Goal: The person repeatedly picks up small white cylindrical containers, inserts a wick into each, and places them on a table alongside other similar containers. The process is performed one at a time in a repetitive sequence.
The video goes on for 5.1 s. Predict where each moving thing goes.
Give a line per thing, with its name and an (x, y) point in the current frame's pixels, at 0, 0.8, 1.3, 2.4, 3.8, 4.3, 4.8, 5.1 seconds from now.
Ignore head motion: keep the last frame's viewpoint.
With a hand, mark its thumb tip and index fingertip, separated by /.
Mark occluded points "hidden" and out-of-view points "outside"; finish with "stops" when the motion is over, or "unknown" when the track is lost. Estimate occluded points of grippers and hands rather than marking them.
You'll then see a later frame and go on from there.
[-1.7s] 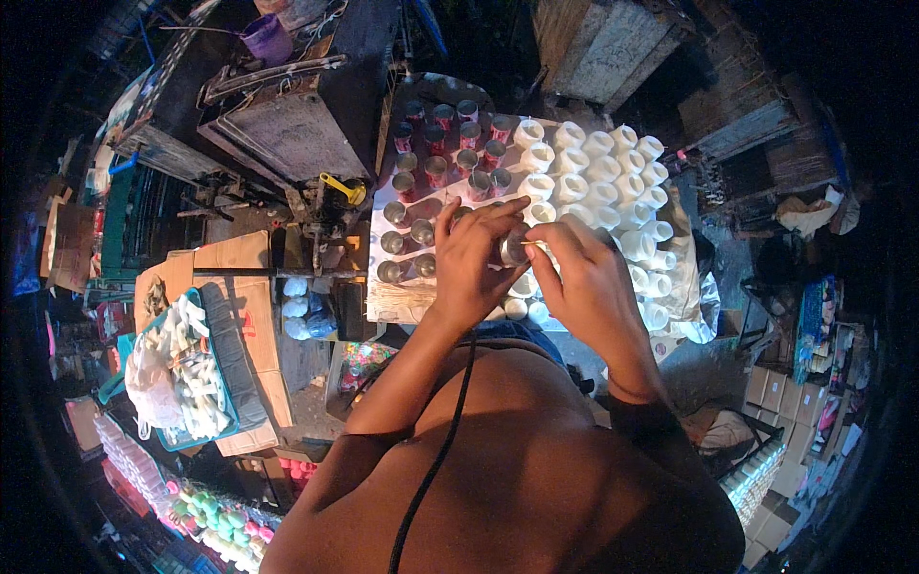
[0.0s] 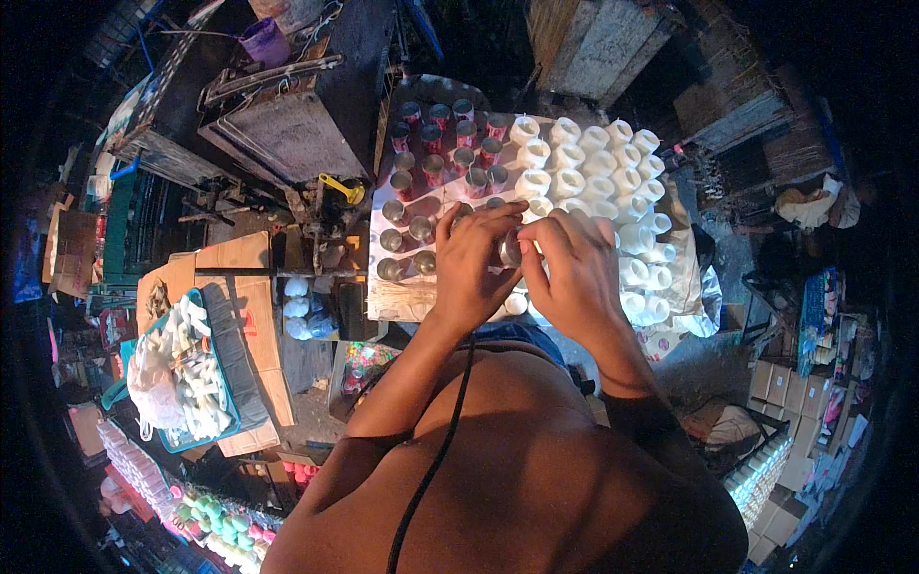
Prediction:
red tin can: (510, 248) (498, 249) (492, 244) (476, 254) (503, 239) (484, 239) (481, 242) (483, 251)
white candle wick: (518, 238) (506, 249) (500, 243) hidden hidden (452, 213) (486, 253) (483, 250)
left hand: (525, 259)/(513, 221) (527, 264)/(501, 236) (523, 258)/(494, 235) (455, 215)/(464, 220) (524, 250)/(511, 222) (463, 201)/(462, 203) (459, 207)/(477, 210) (467, 217)/(479, 224)
right hand: (527, 249)/(534, 238) (520, 262)/(523, 253) (516, 247)/(521, 234) (486, 244)/(491, 235) (523, 234)/(527, 224) (519, 281)/(535, 257) (503, 279)/(502, 268) (498, 265)/(496, 256)

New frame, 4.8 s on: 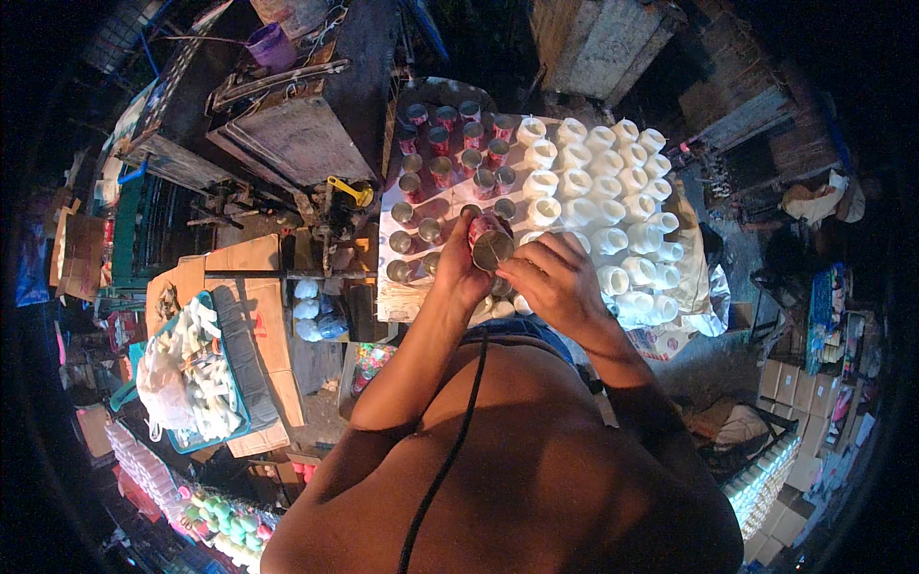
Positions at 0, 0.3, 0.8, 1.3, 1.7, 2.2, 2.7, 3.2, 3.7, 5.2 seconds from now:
red tin can: (490, 243) (491, 252) (496, 249) (463, 182) (449, 199) stops
left hand: (467, 208)/(485, 211) (475, 218)/(487, 225) (471, 224)/(494, 222) (422, 238)/(439, 230) (388, 241)/(396, 234) (449, 229)/(447, 195) (404, 314)/(404, 292) (412, 311)/(409, 291) (433, 313)/(430, 293) (376, 314)/(379, 303)
right hand: (512, 279)/(510, 268) (506, 265)/(504, 256) (493, 262)/(493, 218) (462, 197)/(452, 173) (452, 203)/(444, 184) (573, 265)/(575, 259) (572, 300)/(574, 299) (549, 296)/(550, 293) (531, 294)/(534, 291) (587, 294)/(580, 289)

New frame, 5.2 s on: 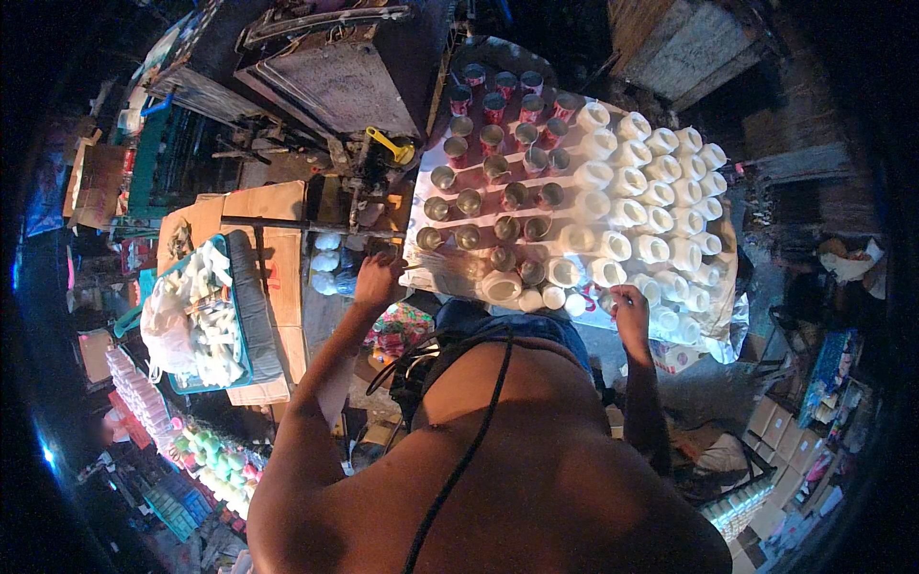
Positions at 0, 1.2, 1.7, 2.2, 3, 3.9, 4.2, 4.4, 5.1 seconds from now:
red tin can: (455, 151) (457, 151) (450, 132) (509, 144) (590, 249) (559, 232) (549, 226) (595, 248) (653, 252)
white candle wick: hidden (626, 257) (644, 269) (647, 249) (616, 251) (591, 248) (584, 234) (612, 247) (636, 256)
white candle wick: hidden (642, 252) (660, 280) (669, 255) hidden hidden hidden hidden hidden
left hand: (398, 278)/(403, 266) (461, 168)/(442, 151) (460, 157)/(447, 146) (477, 165)/(491, 157) (578, 261)/(590, 228) (565, 224)/(564, 222) (557, 215)/(555, 210) (596, 238)/(601, 230) (631, 269)/(643, 179)
right hand: (617, 299)/(611, 291) (618, 258)/(609, 260) (644, 285)/(636, 277) (647, 262)/(632, 265) (614, 262)/(621, 252) (601, 281)/(612, 271) (643, 264)/(648, 259) (616, 257)/(624, 246) (659, 272)/(661, 263)

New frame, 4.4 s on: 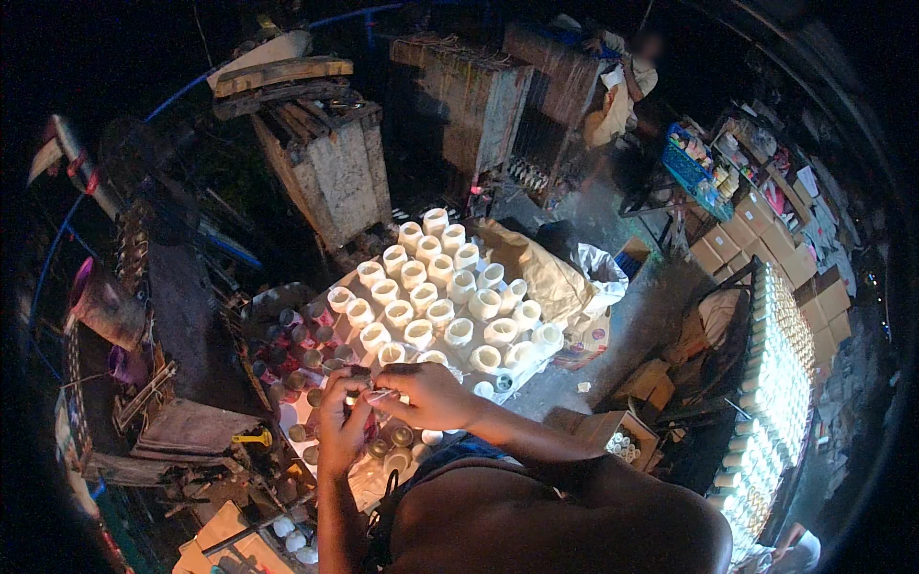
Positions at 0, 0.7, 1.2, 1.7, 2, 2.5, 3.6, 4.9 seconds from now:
red tin can: (359, 412) (385, 378) (384, 381) (384, 395) (381, 389) (388, 392) (389, 390) (387, 399)
white candle wick: (376, 395) (385, 388) (392, 383) (393, 384) (393, 385) (394, 386) (396, 382) (398, 403)
left hand: (368, 398)/(364, 391) (404, 391)/(342, 345) (403, 396)/(327, 346) (407, 401)/(348, 349) (397, 401)/(345, 353) (405, 405)/(362, 356) (401, 409)/(361, 358) (399, 409)/(379, 394)
right hand: (376, 402)/(380, 387) (415, 375)/(416, 365) (407, 387)/(407, 378) (406, 398)/(406, 384) (404, 394)/(407, 378) (404, 391)/(409, 374) (403, 388)/(408, 373) (401, 400)/(396, 389)

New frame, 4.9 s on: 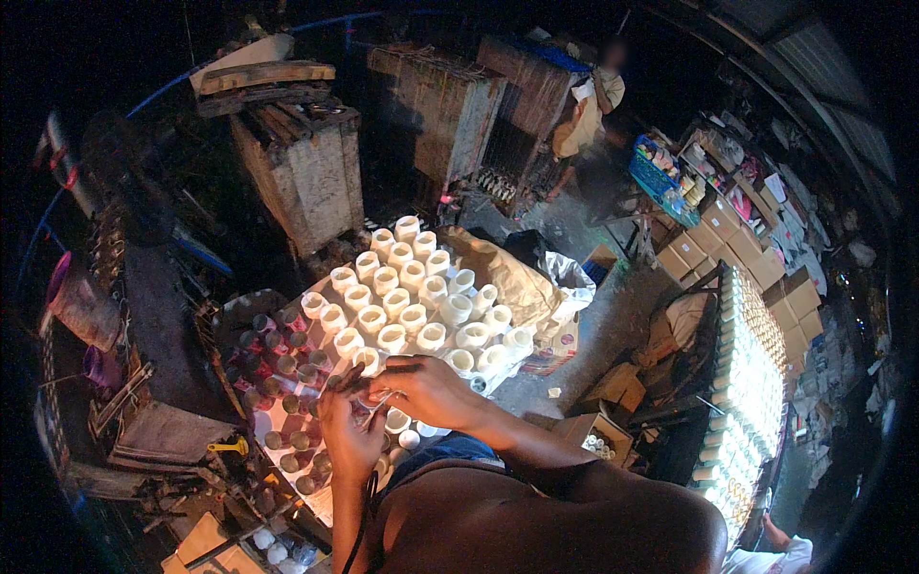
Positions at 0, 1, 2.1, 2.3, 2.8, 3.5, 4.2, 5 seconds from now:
red tin can: (366, 400) (356, 411) (355, 395) (358, 391) (365, 404) (341, 396) (348, 403) (355, 414)
white candle wick: (379, 403) (368, 418) (364, 399) (368, 396) (367, 398) (366, 400) (351, 402) (353, 416)
left hand: (379, 411)/(358, 395) (368, 426)/(350, 413) (374, 409)/(354, 399) (375, 407)/(354, 397) (378, 414)/(360, 402) (307, 384)/(320, 376) (313, 395)/(331, 381) (321, 403)/(340, 391)
right hand: (382, 400)/(376, 389) (378, 415)/(375, 400) (377, 399)/(375, 382) (382, 403)/(381, 387) (374, 399)/(373, 387) (372, 442)/(369, 404) (371, 408)/(369, 401) (371, 420)/(369, 411)

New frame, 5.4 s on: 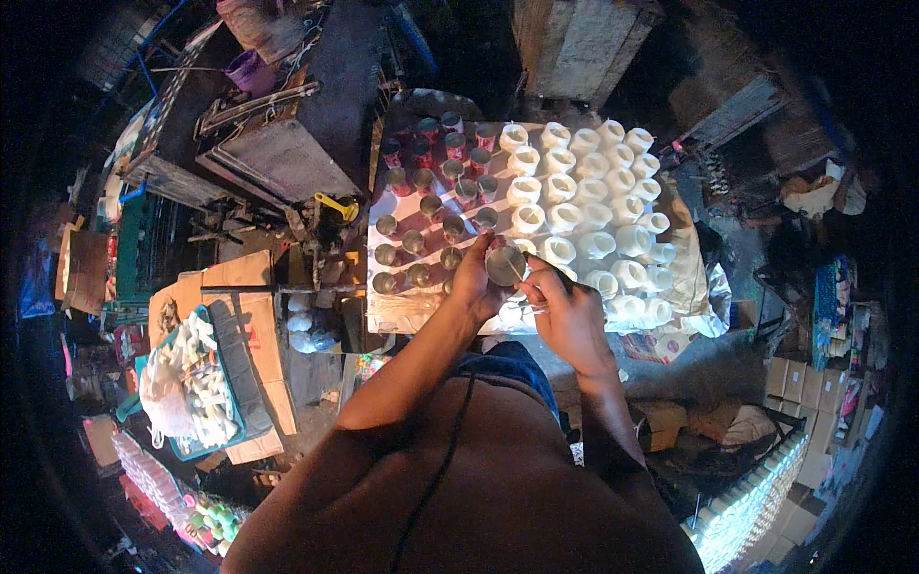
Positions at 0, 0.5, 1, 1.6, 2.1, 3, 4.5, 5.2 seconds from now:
red tin can: (503, 263) (506, 263) (505, 265) (499, 268) (479, 252) (400, 202) stops
red tin can: (398, 181) (398, 181) (398, 181) (398, 181) (398, 181) (398, 181) (389, 152) (433, 240)
white candle wick: (514, 270) (517, 270) (514, 273) (506, 273) (485, 261) hidden hidden hidden
white candle wick: hidden hidden hidden hidden hidden hidden (553, 220) (468, 206)
left hand: (487, 231)/(501, 239) (488, 234)/(507, 241) (487, 237)/(505, 243) (474, 240)/(492, 248) (452, 229)/(477, 226) (345, 280)/(351, 273) (376, 157)/(364, 139) (452, 209)/(455, 210)
right hand: (525, 287)/(532, 275) (528, 288)/(536, 278) (525, 292)/(529, 273) (518, 286)/(524, 276) (481, 275)/(482, 229) (408, 213)/(401, 193) (546, 234)/(547, 244) (484, 207)/(494, 208)

